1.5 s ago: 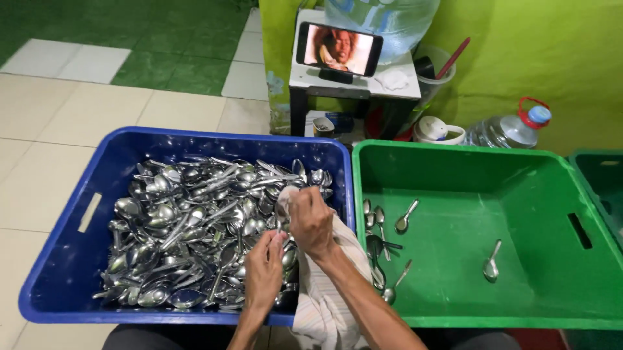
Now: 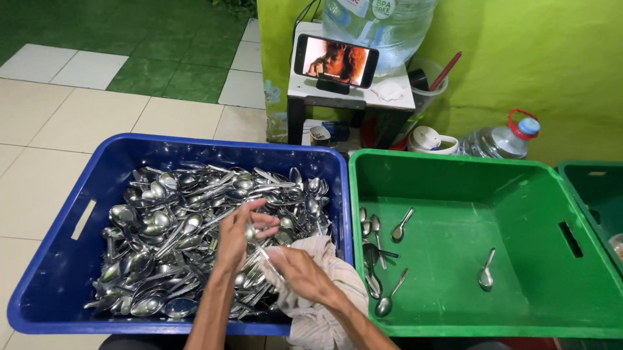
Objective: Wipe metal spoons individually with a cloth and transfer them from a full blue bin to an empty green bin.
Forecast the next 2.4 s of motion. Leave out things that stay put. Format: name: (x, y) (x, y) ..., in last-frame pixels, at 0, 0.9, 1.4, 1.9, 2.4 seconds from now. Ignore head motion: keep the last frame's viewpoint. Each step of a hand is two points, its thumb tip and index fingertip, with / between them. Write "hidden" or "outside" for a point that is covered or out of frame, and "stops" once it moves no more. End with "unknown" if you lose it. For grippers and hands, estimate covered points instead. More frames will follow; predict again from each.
striped beige cloth: (326, 292) (314, 279) (335, 283) (309, 284) (288, 284)
metal spoon: (259, 247) (256, 278) hidden hidden hidden
left hand: (246, 203)/(265, 201) (251, 212)/(263, 205) (317, 310)/(315, 288) unknown
right hand: (269, 253)/(269, 268) (316, 218)/(313, 216) (360, 220)/(338, 209) (479, 347)/outside (312, 215)/(306, 210)

